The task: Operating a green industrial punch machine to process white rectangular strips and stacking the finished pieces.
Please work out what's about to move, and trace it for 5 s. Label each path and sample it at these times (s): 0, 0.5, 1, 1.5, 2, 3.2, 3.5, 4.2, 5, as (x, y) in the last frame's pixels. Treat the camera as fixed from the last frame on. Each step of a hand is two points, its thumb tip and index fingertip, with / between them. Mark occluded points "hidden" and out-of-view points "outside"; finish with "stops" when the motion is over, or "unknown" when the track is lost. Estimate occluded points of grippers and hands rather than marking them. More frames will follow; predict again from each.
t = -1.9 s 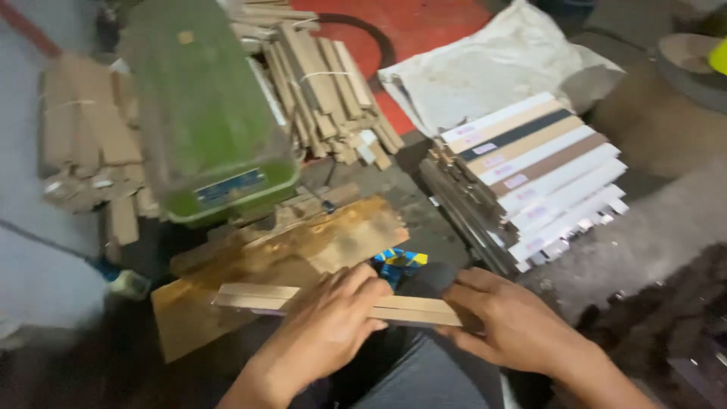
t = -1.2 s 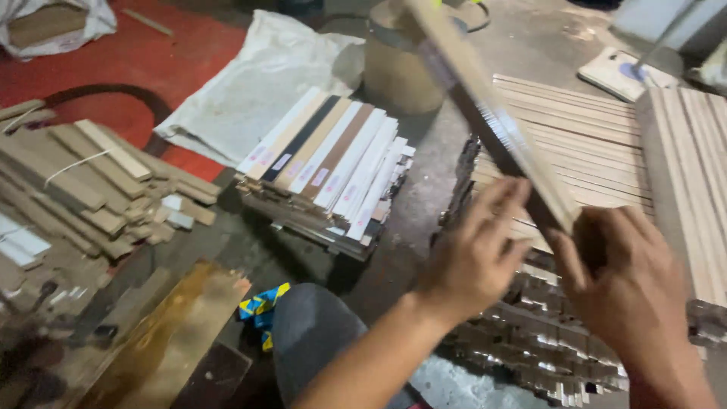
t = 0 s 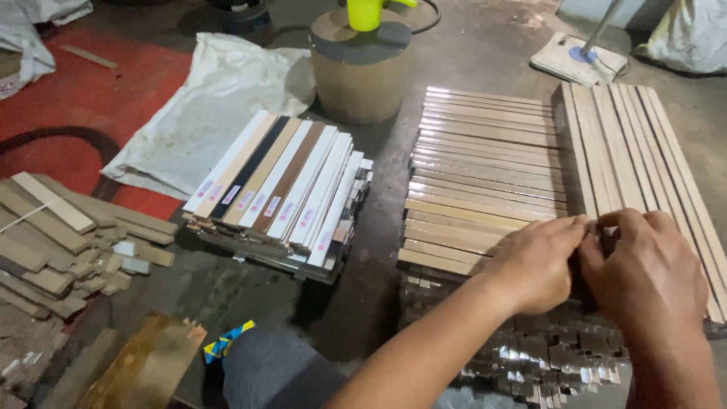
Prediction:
bunch of tan wooden strips: (592, 157) (554, 168) hidden hidden hidden hidden hidden hidden hidden
white strip with pink label: (337, 207) (337, 207) (334, 202) (312, 187) (309, 188) outside outside outside outside
left hand: (553, 266)/(587, 220) (452, 199)/(466, 173) (287, 279)/(288, 268) (284, 245)/(285, 235) (269, 231)/(288, 242) outside outside outside outside
right hand: (584, 233)/(603, 226) (505, 253)/(488, 259) (312, 248)/(317, 251) (289, 235)/(302, 239) (291, 231)/(305, 236) (131, 351)/(142, 337) (132, 348)/(138, 339) (127, 343)/(136, 341) (128, 344)/(137, 345)

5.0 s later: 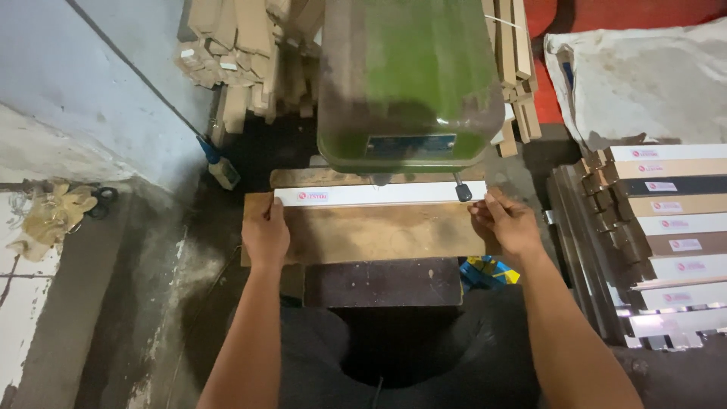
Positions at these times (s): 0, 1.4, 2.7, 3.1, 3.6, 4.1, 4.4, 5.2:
machine feed lever with black knobs: (462, 190) (462, 190) (462, 190) (479, 159) (505, 111) (493, 163) (482, 174) (496, 154)
left hand: (278, 198)/(278, 201) (276, 200)/(277, 202) (365, 206)/(362, 191) (364, 206)/(359, 191) (364, 206)/(360, 192) (363, 207)/(360, 197) stops
right hand: (490, 198)/(484, 202) (486, 199)/(484, 196) (457, 185)/(448, 193) (440, 155)/(432, 165) (453, 69)/(451, 57) (499, 173)/(493, 155) (487, 193)/(481, 172) (499, 158)/(494, 148)

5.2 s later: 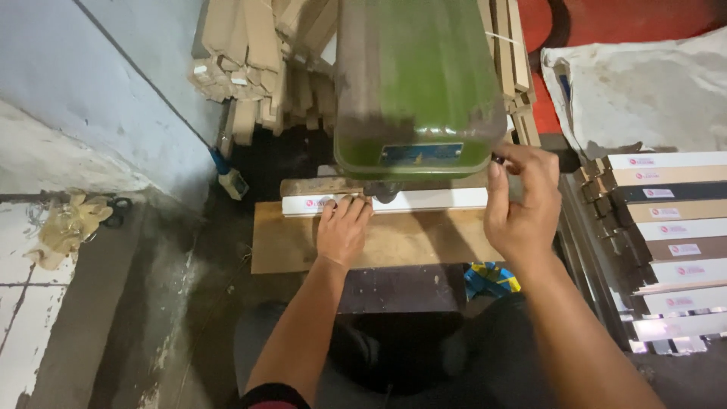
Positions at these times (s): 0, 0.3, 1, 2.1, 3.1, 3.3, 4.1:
white strip with pink label: (386, 202) (386, 202) (386, 203) (416, 203) (431, 200) stops
machine feed lever with black knobs: (498, 159) (506, 113) (468, 195) stops
left hand: (366, 214)/(368, 207) (365, 214)/(368, 207) (367, 215)/(369, 203) (309, 212)/(310, 221) (327, 206)/(332, 209) (327, 204)/(330, 207) (372, 214)/(366, 198)
right hand: (501, 163)/(495, 153) (506, 103)/(505, 104) (472, 177)/(462, 183) (518, 202)/(520, 205) (533, 204)/(525, 207) (534, 204)/(527, 209) (497, 196)/(490, 196)

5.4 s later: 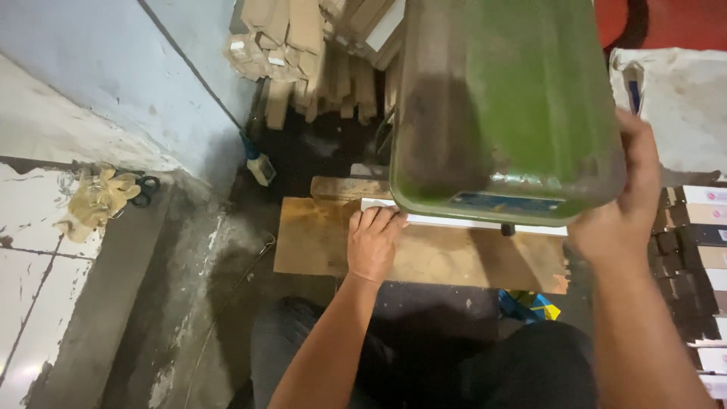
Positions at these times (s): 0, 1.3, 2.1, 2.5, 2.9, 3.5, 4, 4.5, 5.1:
white strip with pink label: (468, 220) (475, 221) (476, 226) (479, 227) (493, 229) (517, 228) (517, 229) (515, 225) (518, 221)
machine feed lever with black knobs: (608, 148) (619, 106) (526, 240) (526, 240) (526, 240) (526, 240) (526, 240) hidden hidden
left hand: (398, 218)/(405, 218) (388, 225)/(405, 221) (390, 221)/(406, 225) (373, 214)/(364, 207) (372, 214)/(375, 224) (398, 227)/(401, 246) (397, 228)/(399, 247) (402, 227)/(401, 236) (407, 239)/(404, 245)
right hand: (579, 172)/(596, 118) (593, 108)/(592, 94) (616, 222)/(616, 219) (589, 232)/(581, 235) (608, 234)/(600, 235) (637, 239)/(634, 237) (622, 238)/(645, 234) (513, 229)/(507, 253) (522, 124)/(506, 128)

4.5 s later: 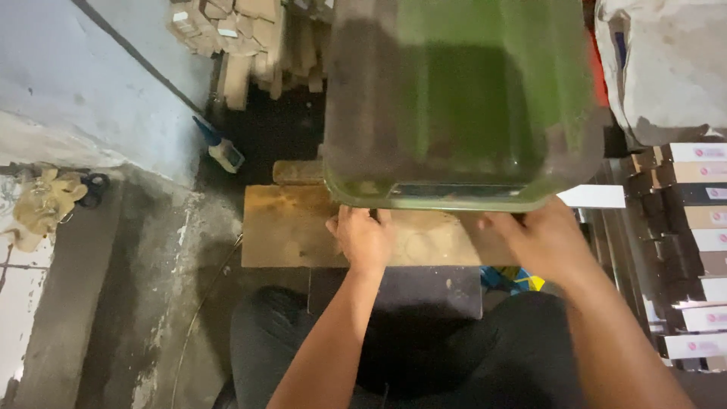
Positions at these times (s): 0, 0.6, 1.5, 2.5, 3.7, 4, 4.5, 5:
white strip with pink label: (495, 199) (499, 194) (493, 196) (501, 197) (491, 199) (400, 204) (336, 197) (343, 199)
machine feed lever with black knobs: hidden hidden (533, 190) (569, 43) (496, 207) stops
left hand: (377, 209)/(376, 218) (384, 221)/(381, 227) (378, 201)/(381, 218) (378, 200)/(380, 215) (364, 207)/(363, 206) (274, 208)/(272, 208) (211, 195)/(216, 202) (305, 192)/(283, 190)
right hand: (488, 207)/(484, 233) (493, 87)/(477, 93) (559, 228)/(537, 201) (564, 35)/(558, 41) (613, 203)/(605, 207) (523, 219)/(515, 231) (465, 206)/(455, 203) (496, 201)/(486, 203)

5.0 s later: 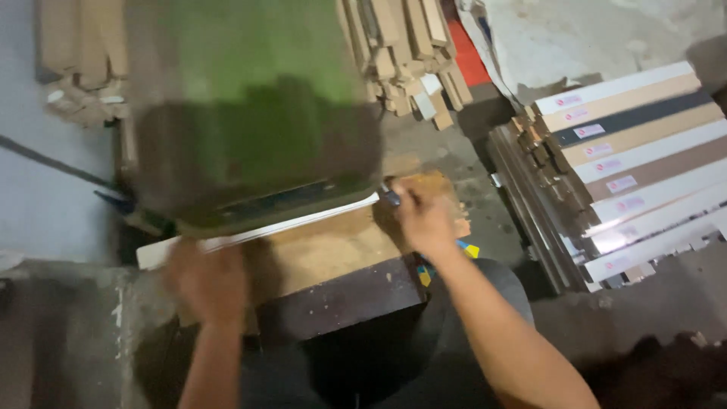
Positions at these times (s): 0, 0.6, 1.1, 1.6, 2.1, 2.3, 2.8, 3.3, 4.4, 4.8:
white strip with pink label: (261, 229) (251, 227) (248, 229) (257, 226) (258, 223) (259, 223) (259, 222) (260, 221) (213, 236) (211, 236)
machine feed lever with black knobs: (390, 195) (396, 133) (404, 64) (409, 173) (412, 161) (413, 123) (404, 164) (399, 184) stops
left hand: (225, 233)/(201, 238) (299, 226)/(297, 229) (296, 221)/(296, 224) (304, 220)/(296, 212) (304, 220)/(298, 212) (303, 221)/(299, 212) (304, 219)/(299, 209) (190, 237)/(154, 233) (97, 270)/(81, 275) (233, 229)/(202, 224)
right hand: (400, 191)/(394, 194) (357, 166)/(354, 188) (349, 35)/(340, 32) (402, 186)/(398, 168) (408, 169)/(407, 155) (402, 120)/(398, 112) (369, 109)/(366, 114) (373, 207)/(377, 207) (332, 209)/(331, 207) (329, 211)/(330, 213)

